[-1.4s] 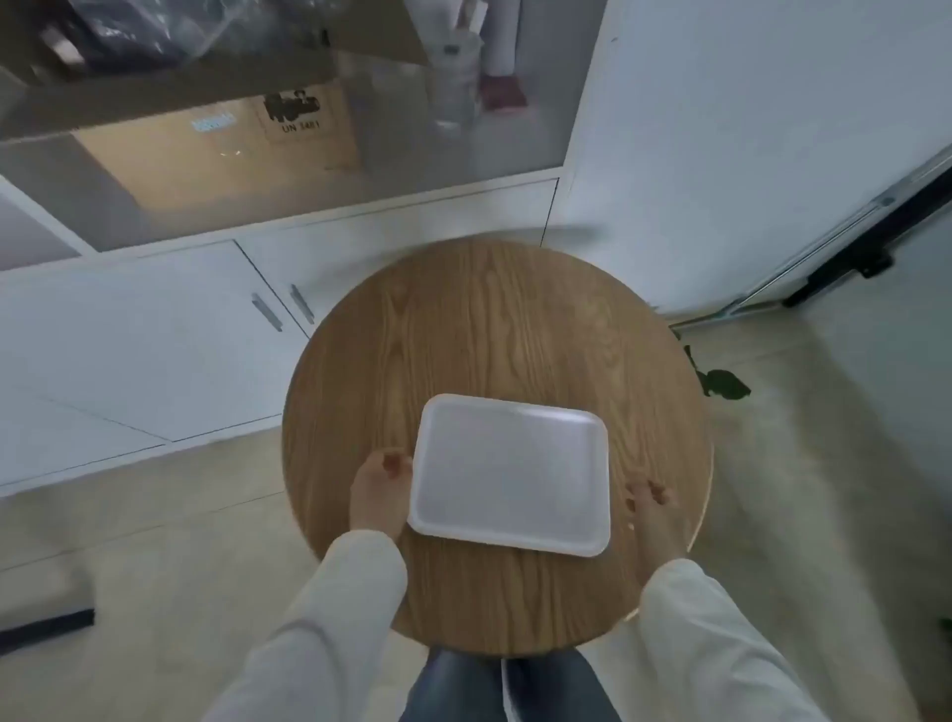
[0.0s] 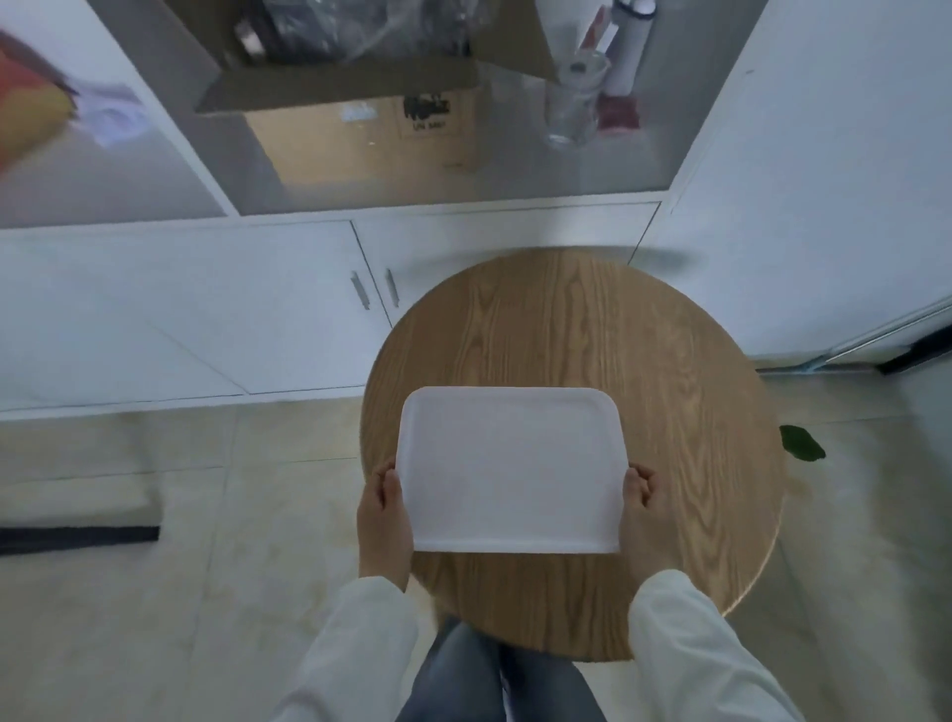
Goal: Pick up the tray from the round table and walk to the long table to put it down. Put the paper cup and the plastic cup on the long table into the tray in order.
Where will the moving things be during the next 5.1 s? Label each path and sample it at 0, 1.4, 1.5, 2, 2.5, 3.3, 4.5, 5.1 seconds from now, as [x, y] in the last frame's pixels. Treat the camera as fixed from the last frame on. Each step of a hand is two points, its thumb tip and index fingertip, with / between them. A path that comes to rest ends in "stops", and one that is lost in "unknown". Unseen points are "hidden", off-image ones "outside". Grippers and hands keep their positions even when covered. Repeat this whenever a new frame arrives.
white rectangular tray: [512, 470] outside outside outside outside outside outside hidden
left hand: [389, 470]/[406, 460] outside outside outside unknown
right hand: [633, 466]/[618, 463] outside outside outside outside outside outside unknown

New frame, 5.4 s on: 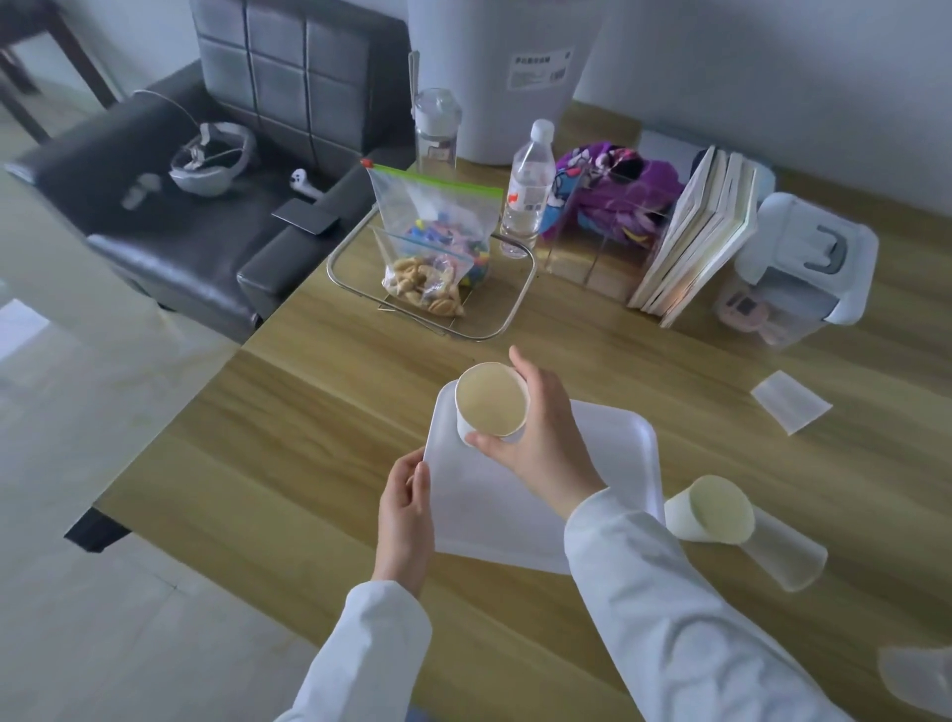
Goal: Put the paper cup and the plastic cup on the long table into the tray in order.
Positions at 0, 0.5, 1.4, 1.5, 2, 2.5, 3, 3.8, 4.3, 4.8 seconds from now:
white rectangular tray: [538, 482] [533, 494] [543, 488] [553, 491] [623, 544] [634, 563] [658, 573] [621, 459] [638, 425] [657, 426]
white paper cup: [711, 511] [711, 511] [720, 495] [733, 475] [628, 413] [594, 458] [606, 468] [528, 392] stops
clear plastic cup: [790, 402] [790, 402] [790, 402] [790, 402] [790, 402] [790, 402] [790, 402] [790, 402] [788, 399] [809, 392]
left hand: [422, 462]/[440, 448] [421, 465]/[438, 454] [434, 463]/[449, 451] [444, 465]/[459, 453] [513, 487]/[530, 481] [524, 503]/[548, 499] [546, 507]/[570, 507] [531, 427]/[536, 420] [558, 395]/[562, 387] [568, 394]/[576, 386]
right hand: [467, 436]/[510, 347] [517, 446]/[569, 357] [701, 507]/[768, 455] [712, 489]/[784, 430] [629, 449]/[691, 350] [592, 498]/[638, 409] [618, 512]/[677, 422] [814, 431]/[861, 401] [785, 419]/[832, 389] [804, 412]/[852, 384]

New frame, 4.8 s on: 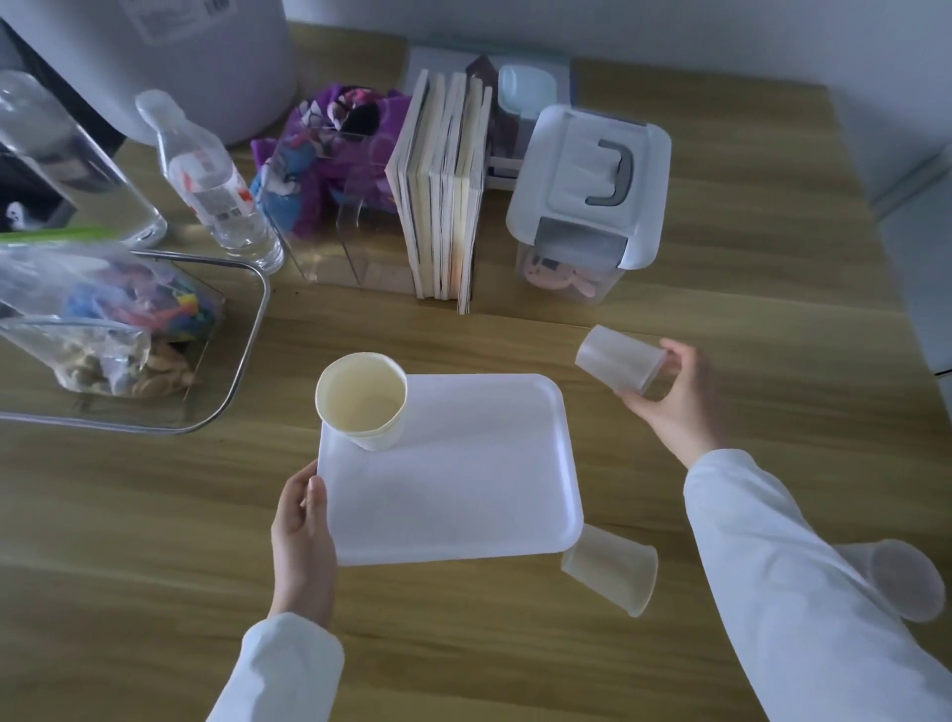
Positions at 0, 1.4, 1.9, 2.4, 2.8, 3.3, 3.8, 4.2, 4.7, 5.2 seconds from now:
white rectangular tray: [448, 469] [407, 640] [401, 582] [434, 559] [438, 568] [455, 635] [443, 717] outside [578, 701] [603, 675]
clear plastic cup: [620, 360] [420, 546] stops
clear plastic cup: [611, 567] [611, 567] [611, 567] [606, 545] [634, 526] [603, 474] [536, 480] [566, 495] stops
left hand: [314, 477]/[331, 457] [235, 635]/[266, 602] [237, 599]/[261, 567] [283, 572]/[305, 545] [284, 578]/[307, 551] [289, 623]/[317, 594] [269, 672]/[302, 648] [291, 676]/[325, 650] [411, 671]/[435, 649] [458, 704]/[471, 667]
right hand: [614, 392]/[661, 341] [373, 613]/[418, 471] [626, 600]/[676, 529] [612, 615]/[645, 533] [636, 600]/[680, 524] [587, 677]/[663, 520] [436, 719]/[514, 565] outside/[570, 615] outside/[927, 683] [781, 696]/[845, 625]

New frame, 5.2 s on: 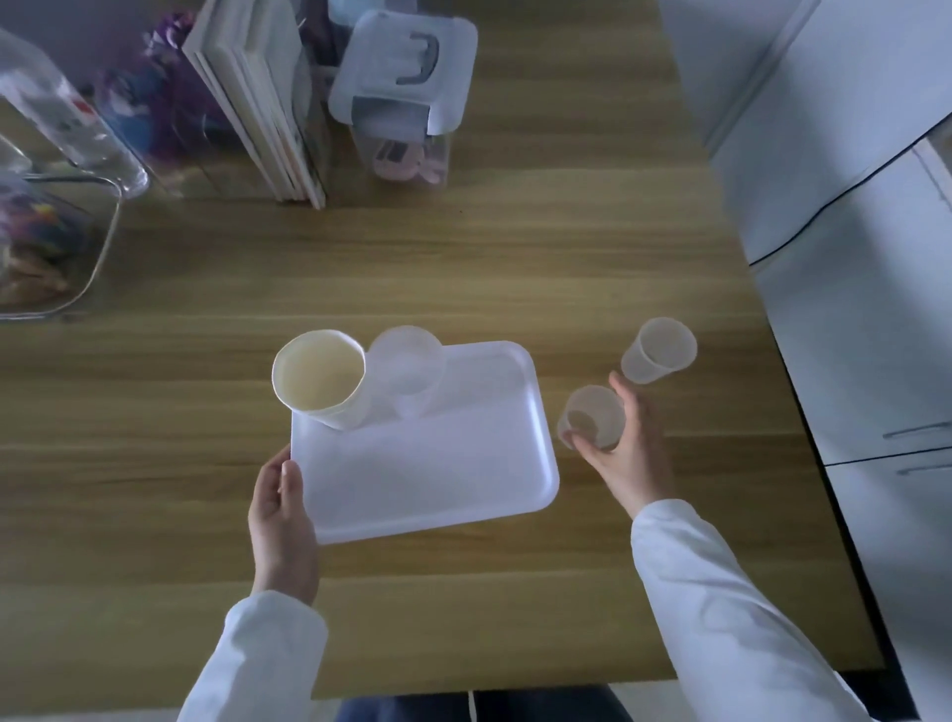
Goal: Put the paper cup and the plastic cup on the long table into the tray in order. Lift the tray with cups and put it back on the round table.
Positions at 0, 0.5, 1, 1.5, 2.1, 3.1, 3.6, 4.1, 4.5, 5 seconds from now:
white rectangular tray: [422, 442] [437, 447] [442, 455] [458, 428] [482, 400] [498, 391] [501, 389] [518, 398] [539, 416] [563, 486]
clear plastic cup: [591, 420] [605, 358] [529, 381] [559, 336] stops
clear plastic cup: [659, 350] [659, 350] [659, 350] [659, 350] [655, 350] [576, 302] [586, 323] stops
left hand: [289, 462]/[305, 443] [300, 456]/[317, 437] [300, 453]/[322, 435] [324, 438]/[343, 420] [363, 414]/[379, 393] [370, 405]/[383, 387] [371, 404]/[384, 386] [391, 411]/[406, 392] [411, 424]/[429, 404] [431, 438]/[456, 431]
right hand: [565, 437]/[609, 375] [566, 384]/[636, 290] [491, 414]/[535, 310] [589, 336]/[649, 260] [633, 361]/[676, 310] [556, 319]/[594, 217] [575, 308]/[614, 240] [646, 399]/[626, 410] [673, 420]/[654, 405] [707, 565]/[671, 547]

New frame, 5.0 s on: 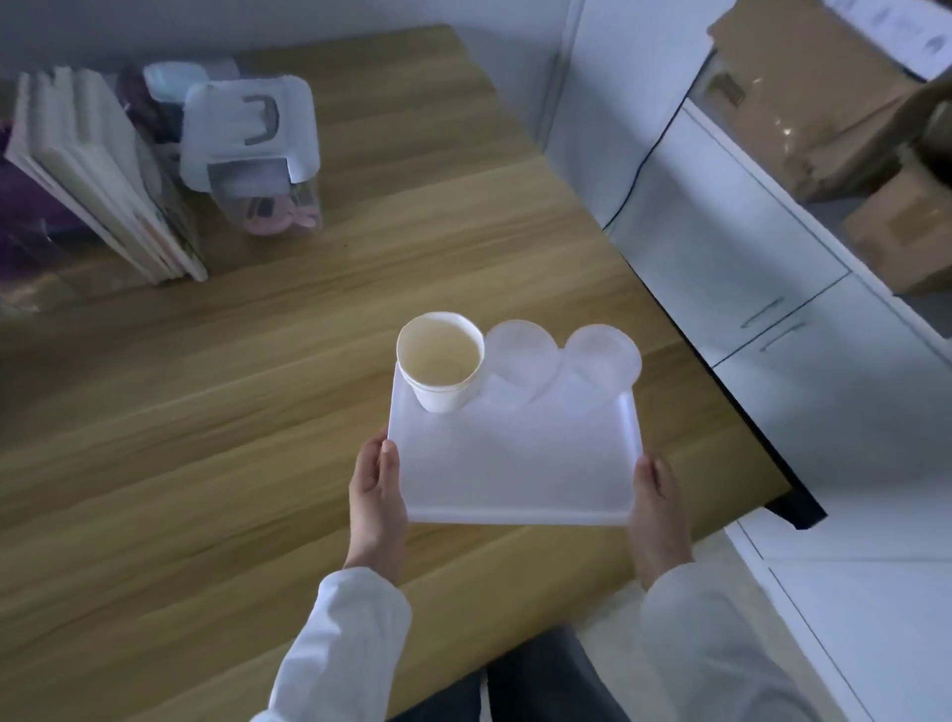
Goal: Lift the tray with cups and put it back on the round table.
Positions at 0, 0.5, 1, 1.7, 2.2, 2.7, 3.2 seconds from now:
white rectangular tray: [515, 438] [675, 565] outside outside hidden outside outside
left hand: [390, 440]/[410, 428] [547, 498]/[568, 500] outside outside outside outside outside
right hand: [642, 452]/[613, 453] [827, 673]/[789, 642] outside unknown

